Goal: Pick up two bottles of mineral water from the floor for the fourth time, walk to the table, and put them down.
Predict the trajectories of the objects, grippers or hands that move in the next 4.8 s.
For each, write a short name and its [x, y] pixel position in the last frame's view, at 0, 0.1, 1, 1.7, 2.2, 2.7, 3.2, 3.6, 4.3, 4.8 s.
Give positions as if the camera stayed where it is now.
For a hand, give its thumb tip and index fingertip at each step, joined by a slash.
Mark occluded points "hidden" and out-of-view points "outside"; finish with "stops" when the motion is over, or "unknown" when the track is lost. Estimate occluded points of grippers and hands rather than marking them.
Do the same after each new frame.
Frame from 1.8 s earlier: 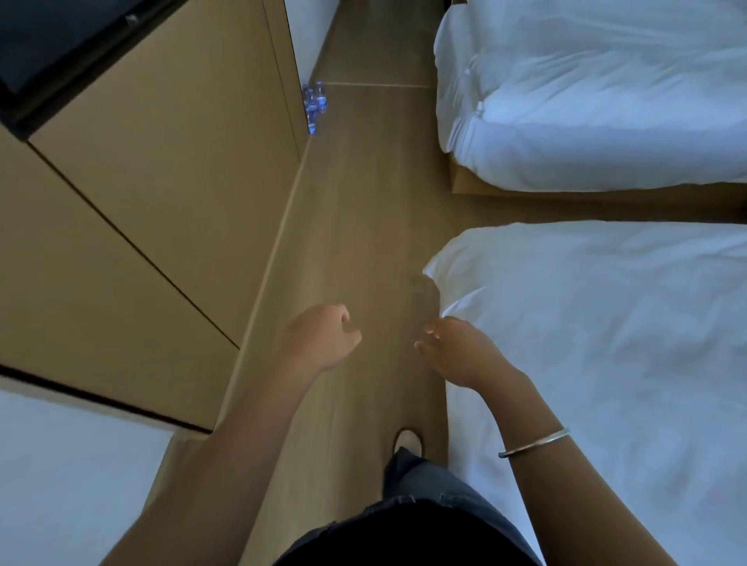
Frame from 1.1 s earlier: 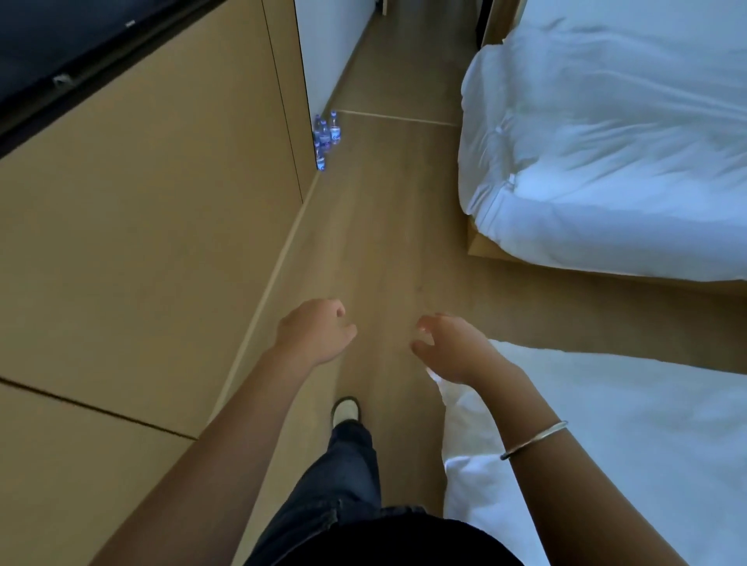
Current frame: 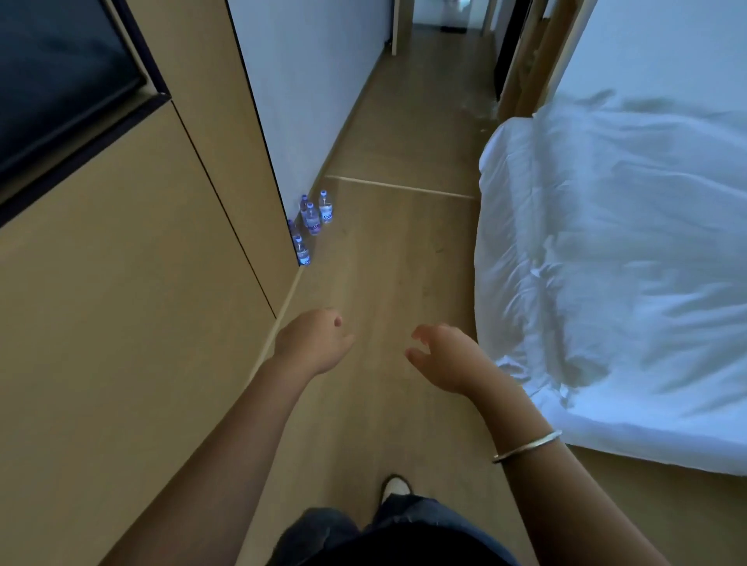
water bottle with purple cap: [312, 218] [312, 218] [312, 218] [312, 218] [312, 218] [312, 218] [313, 216] [315, 198] [316, 132] [364, 163]
water bottle with purple cap: [326, 207] [326, 207] [326, 207] [326, 207] [326, 207] [326, 207] [325, 204] [327, 192] [313, 118] [345, 144]
left hand: [349, 329]/[339, 317] [355, 304]/[345, 299] [336, 158]/[331, 162] [333, 119]/[326, 128] [322, 157]/[311, 161] [325, 208]/[312, 213] [319, 214]/[311, 215] [322, 192]/[314, 197] [323, 124]/[314, 128] [359, 150]/[354, 159]
right hand: [404, 347]/[410, 330] [407, 315]/[412, 303] [367, 154]/[371, 156] [359, 112]/[361, 119] [340, 139]/[342, 145] [330, 194]/[334, 195] [325, 205]/[323, 198] [324, 190]/[324, 185] [320, 111]/[309, 112] [358, 135]/[339, 134]

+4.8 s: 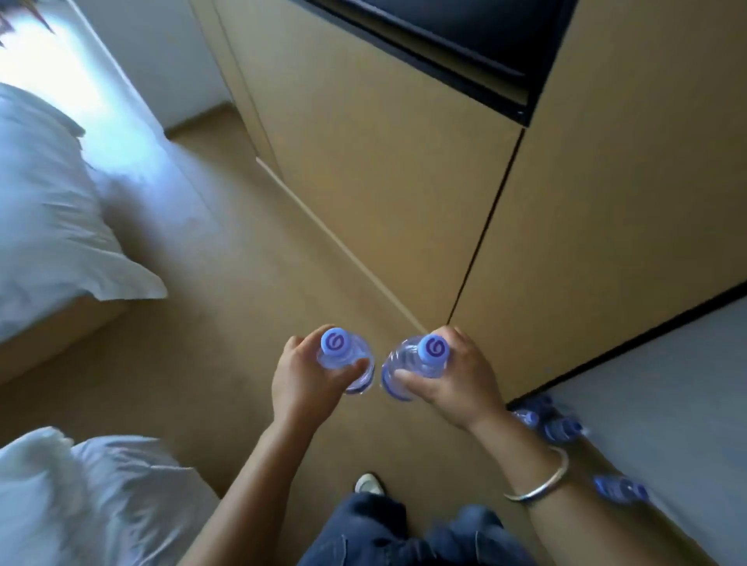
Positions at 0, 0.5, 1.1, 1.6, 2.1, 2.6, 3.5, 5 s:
water bottle with purple cap: [347, 358] [220, 332] [187, 192] [104, 142] [65, 102] [50, 43] outside outside
water bottle with purple cap: [413, 365] [273, 309] [223, 178] [137, 135] [97, 95] [84, 36] outside outside
left hand: [363, 358]/[345, 331] [229, 313]/[212, 317] [193, 176]/[180, 186] [107, 122]/[97, 132] [70, 89]/[59, 90] [51, 28]/[42, 31] outside outside
right hand: [393, 376]/[427, 356] [245, 312]/[262, 282] [203, 178]/[212, 162] [109, 128]/[129, 119] [69, 85]/[90, 79] [63, 25]/[76, 20] outside outside

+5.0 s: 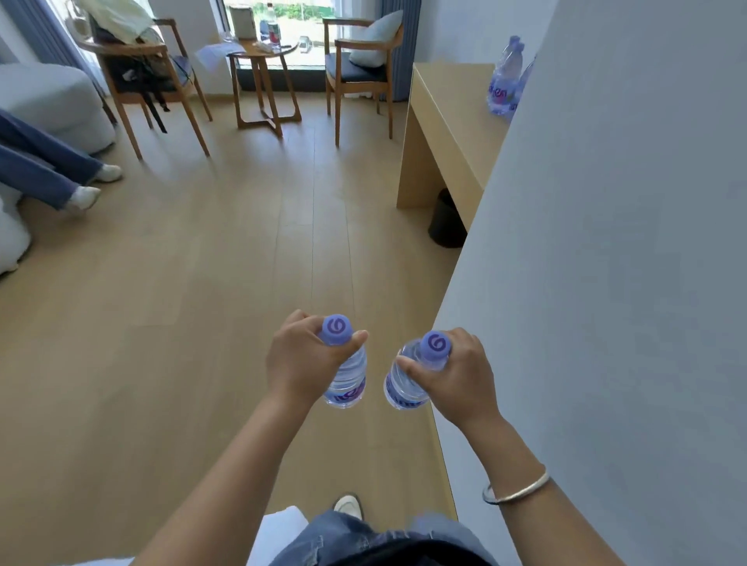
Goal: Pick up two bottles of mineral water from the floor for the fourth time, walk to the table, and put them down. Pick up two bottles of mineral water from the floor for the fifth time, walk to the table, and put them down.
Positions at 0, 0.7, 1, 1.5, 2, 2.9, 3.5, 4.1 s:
water bottle with purple cap: [343, 363] [348, 211] [362, 162] [386, 119] [432, 107] [484, 109] [486, 127] [486, 127]
water bottle with purple cap: [416, 371] [387, 205] [397, 169] [407, 119] [458, 107] [504, 109] stops
left hand: [364, 328]/[341, 340] [360, 164]/[341, 171] [373, 115]/[355, 120] [396, 70]/[381, 76] [445, 54]/[433, 61] [499, 59]/[487, 60] [448, 112]/[454, 119] [419, 141]/[432, 155]
right hand: [397, 357]/[424, 348] [372, 171]/[388, 172] [385, 135]/[396, 135] [399, 82]/[407, 79] [453, 62]/[458, 69] [506, 62]/[513, 71] [456, 106]/[463, 118] [412, 148]/[414, 164]

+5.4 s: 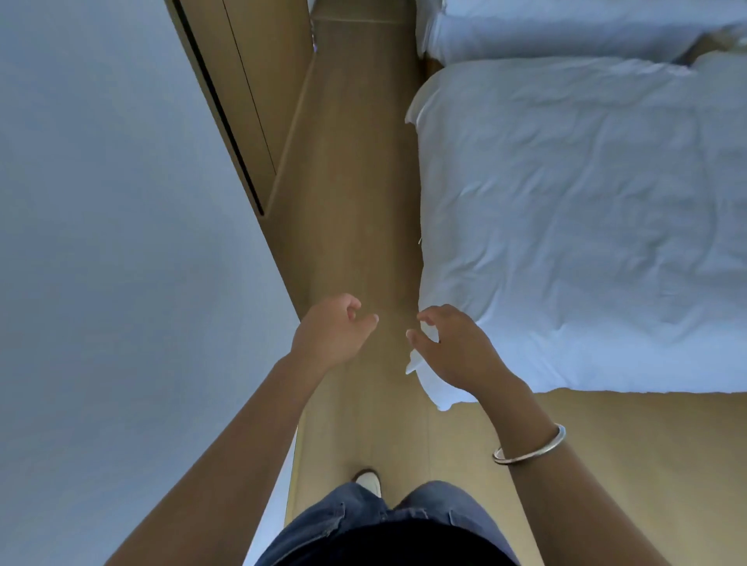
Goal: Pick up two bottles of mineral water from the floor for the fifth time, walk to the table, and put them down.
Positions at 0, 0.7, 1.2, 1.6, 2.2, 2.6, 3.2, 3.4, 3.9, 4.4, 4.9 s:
left hand: [373, 312]/[361, 303] [397, 135]/[386, 141] [383, 75]/[374, 81] [352, 26]/[345, 33] outside outside outside outside outside outside outside
right hand: [411, 328]/[420, 323] [432, 132]/[436, 137] [414, 76]/[420, 84] [379, 33]/[386, 42] outside/[389, 2] outside outside outside outside outside outside

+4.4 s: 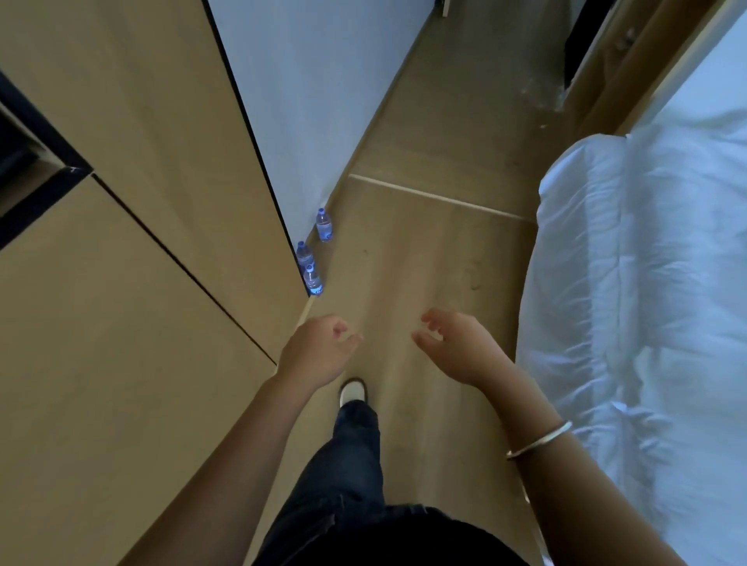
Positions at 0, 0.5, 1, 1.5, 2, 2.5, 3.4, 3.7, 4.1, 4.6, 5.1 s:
water bottle with purple cap: [313, 280] [313, 280] [313, 280] [313, 280] [310, 281] [313, 283] [335, 223] [332, 232] [361, 384] outside outside
water bottle with purple cap: [305, 256] [305, 256] [305, 256] [305, 256] [305, 256] [302, 256] [334, 189] [328, 188] [348, 329] outside outside
left hand: [359, 331]/[347, 322] [331, 189]/[326, 197] [338, 171]/[332, 182] [330, 235]/[315, 244] [318, 267]/[304, 285] [317, 272]/[308, 281] [338, 212]/[322, 214] [327, 220]/[314, 216] [337, 374]/[340, 376] outside outside
right hand: [409, 329]/[418, 314] [361, 189]/[368, 191] [352, 156]/[352, 161] [333, 202]/[333, 205] [312, 252]/[309, 249] [297, 259]/[299, 255] [332, 194]/[318, 191] [331, 194]/[301, 196] [355, 345]/[309, 358] outside outside

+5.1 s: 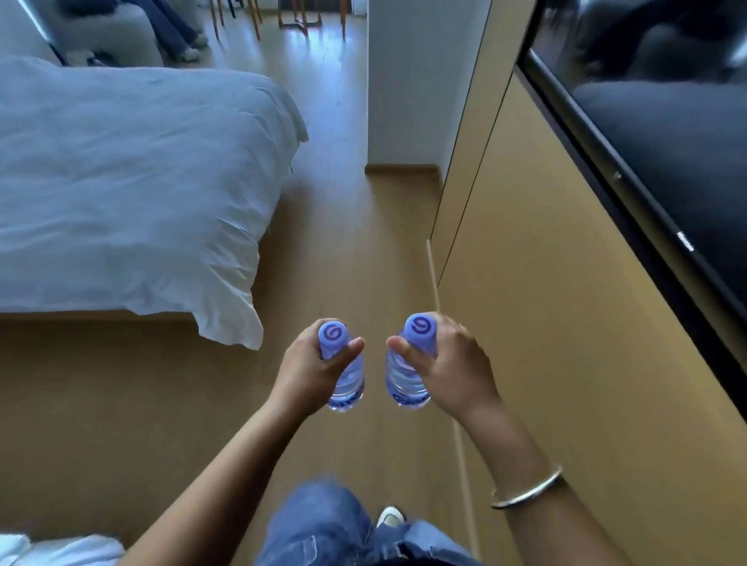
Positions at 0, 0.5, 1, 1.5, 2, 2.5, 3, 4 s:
water bottle with purple cap: [341, 366] [321, 226] [311, 152] [345, 85] [338, 47] [312, 14] outside outside
water bottle with purple cap: [412, 362] [366, 220] [342, 141] [371, 77] [361, 42] outside outside outside
left hand: [361, 337]/[349, 334] [337, 206]/[327, 207] [324, 134]/[317, 137] [354, 74]/[349, 76] [345, 40]/[341, 35] [319, 6]/[314, 8] outside outside
right hand: [389, 334]/[409, 331] [351, 205]/[368, 214] [334, 130]/[347, 140] [361, 69]/[373, 81] [352, 34]/[362, 48] outside/[331, 5] outside outside

